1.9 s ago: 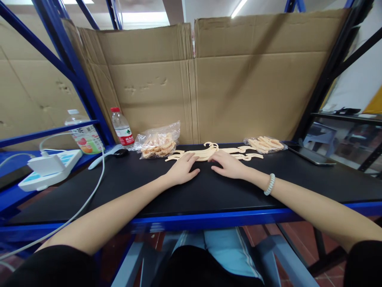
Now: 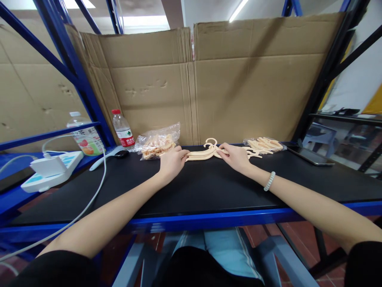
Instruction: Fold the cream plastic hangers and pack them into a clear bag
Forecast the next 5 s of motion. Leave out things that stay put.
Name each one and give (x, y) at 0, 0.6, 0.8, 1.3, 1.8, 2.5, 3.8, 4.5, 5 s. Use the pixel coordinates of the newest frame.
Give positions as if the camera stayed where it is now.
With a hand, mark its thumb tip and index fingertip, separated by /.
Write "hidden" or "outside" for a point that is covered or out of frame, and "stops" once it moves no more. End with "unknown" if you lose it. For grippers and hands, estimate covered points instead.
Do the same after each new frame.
cream folding plastic hanger: (213, 151) (210, 152) (209, 155) (205, 156) (202, 159) (201, 154) (202, 149) stops
empty clear plastic bag: (159, 136) (159, 136) (159, 136) (159, 136) (154, 137) (125, 163) stops
left hand: (186, 155)/(189, 154) (195, 154)/(193, 152) (198, 158)/(194, 156) (198, 155)/(197, 156) (191, 153)/(183, 142) (185, 151)/(164, 133) (185, 148)/(179, 142) stops
right hand: (218, 150)/(220, 150) (216, 152)/(215, 153) (216, 157)/(212, 158) (213, 158)/(211, 158) (211, 162)/(208, 160) (214, 159)/(209, 158) (219, 150)/(219, 150) (222, 147)/(221, 146) (218, 154)/(215, 153)

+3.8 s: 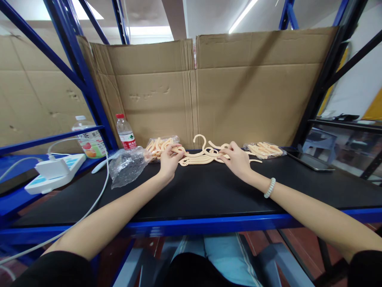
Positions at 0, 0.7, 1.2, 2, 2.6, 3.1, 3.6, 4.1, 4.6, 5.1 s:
cream folding plastic hanger: (203, 153) (202, 153) (201, 153) (206, 171) (208, 172) (205, 180) (204, 189) (205, 189) (204, 187) (203, 185)
left hand: (186, 152)/(181, 147) (186, 154)/(180, 149) (184, 152)/(180, 148) (204, 167)/(198, 156) (205, 164)/(204, 157) (205, 166)/(202, 166) (202, 175)/(199, 175) (211, 186)/(213, 173) (207, 176)/(211, 170) (191, 169)/(196, 163)
right hand: (220, 155)/(220, 154) (222, 151)/(221, 151) (218, 158)/(215, 158) (208, 165)/(204, 165) (208, 165)/(207, 168) (205, 172)/(203, 177) (206, 177)/(205, 179) (209, 175)/(209, 179) (208, 176)/(208, 179) (219, 168)/(215, 163)

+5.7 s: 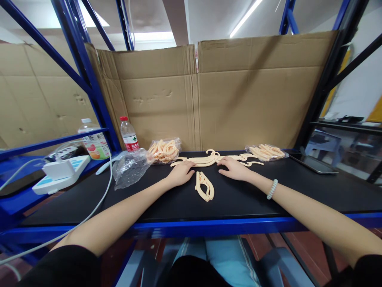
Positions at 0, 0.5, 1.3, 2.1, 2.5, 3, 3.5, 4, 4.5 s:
cream folding plastic hanger: (214, 161) (213, 163) (213, 153) (212, 156) (212, 157) (213, 155) (210, 152) (212, 157) (213, 159)
left hand: (193, 171)/(197, 166) (193, 168)/(195, 169) (191, 159)/(193, 159) (184, 162)/(190, 162) (191, 165)/(192, 164) (191, 165)/(192, 165) (189, 157)/(187, 165) (187, 161)/(189, 164) (188, 161)/(189, 164)
right hand: (220, 171)/(217, 166) (224, 165)/(224, 167) (224, 156)/(222, 157) (222, 159)/(220, 161) (224, 159)/(220, 160) (224, 160)/(222, 162) (224, 159)/(224, 161) (228, 156)/(224, 157) (226, 158)/(221, 159)

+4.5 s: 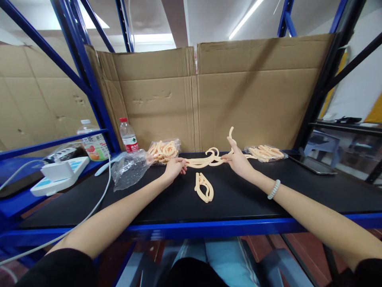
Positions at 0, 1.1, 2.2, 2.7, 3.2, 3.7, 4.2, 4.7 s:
cream folding plastic hanger: (204, 188) (204, 188) (204, 188) (204, 188) (204, 188) (204, 188) (204, 188) (216, 182)
cream folding plastic hanger: (213, 160) (206, 149) (213, 165) (211, 172) (201, 174) (188, 181) (189, 182) (199, 180)
left hand: (187, 162)/(188, 165) (185, 151)/(181, 157) (204, 165)/(198, 165) (202, 162)/(200, 164) (196, 156)/(195, 163) (189, 164)/(186, 171) (196, 172)/(192, 170) (205, 196)/(206, 184)
right hand: (225, 158)/(220, 160) (226, 151)/(227, 147) (216, 160)/(210, 151) (211, 165)/(202, 160) (210, 170)/(201, 170) (210, 170)/(204, 173) (210, 174)/(206, 170) (211, 193)/(208, 184)

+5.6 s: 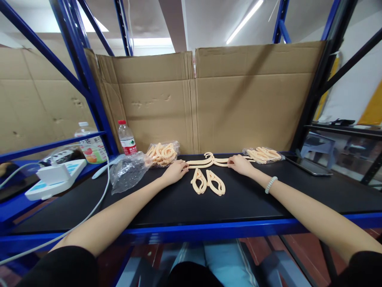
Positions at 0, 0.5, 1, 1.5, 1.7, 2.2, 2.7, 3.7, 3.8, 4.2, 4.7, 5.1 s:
cream folding plastic hanger: (212, 163) (211, 151) (209, 152) (207, 154) (206, 154) (204, 155) (209, 158) (205, 155) (205, 153) (208, 161) (205, 169) (208, 166)
left hand: (188, 170)/(189, 168) (186, 163)/(189, 163) (181, 158)/(188, 156) (187, 159)/(186, 155) (189, 161)/(187, 155) (186, 163)/(185, 156) (185, 163)/(185, 156) (184, 161)/(183, 155) (184, 159)/(182, 154) (188, 157)/(186, 155) (197, 163)/(195, 159) (201, 167)/(198, 165)
right hand: (229, 165)/(230, 167) (230, 154)/(228, 155) (227, 155)/(223, 157) (223, 158)/(220, 160) (223, 159)/(219, 161) (224, 158)/(224, 160) (226, 157)/(226, 159) (220, 164)/(220, 158) (221, 160)/(221, 154) (227, 149)/(225, 152) (209, 170)/(203, 160) (212, 167)/(208, 156)

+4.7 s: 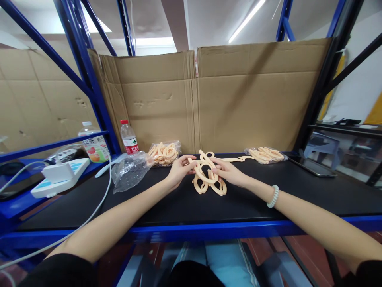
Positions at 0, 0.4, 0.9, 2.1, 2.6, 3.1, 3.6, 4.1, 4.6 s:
cream folding plastic hanger: (217, 185) (217, 185) (217, 185) (217, 185) (217, 183) (214, 180) (214, 179) stops
cream folding plastic hanger: (200, 184) (200, 184) (200, 184) (200, 184) (200, 184) (202, 179) (204, 178) (204, 175) (204, 174)
cream folding plastic hanger: (207, 169) (210, 166) (207, 171) (182, 179) (184, 183) (188, 179) (190, 176) (192, 173) (192, 172)
left hand: (199, 162)/(197, 159) (202, 167)/(199, 165) (202, 165)/(198, 166) (186, 165)/(182, 169) (197, 171)/(195, 168) (208, 183)/(208, 171) (205, 170)/(208, 168) (207, 186)/(207, 171) (208, 181)/(207, 168)
right hand: (210, 170)/(205, 160) (214, 166)/(209, 156) (211, 172)/(204, 162) (210, 173)/(204, 169) (209, 178)/(203, 173) (207, 191)/(205, 172) unknown

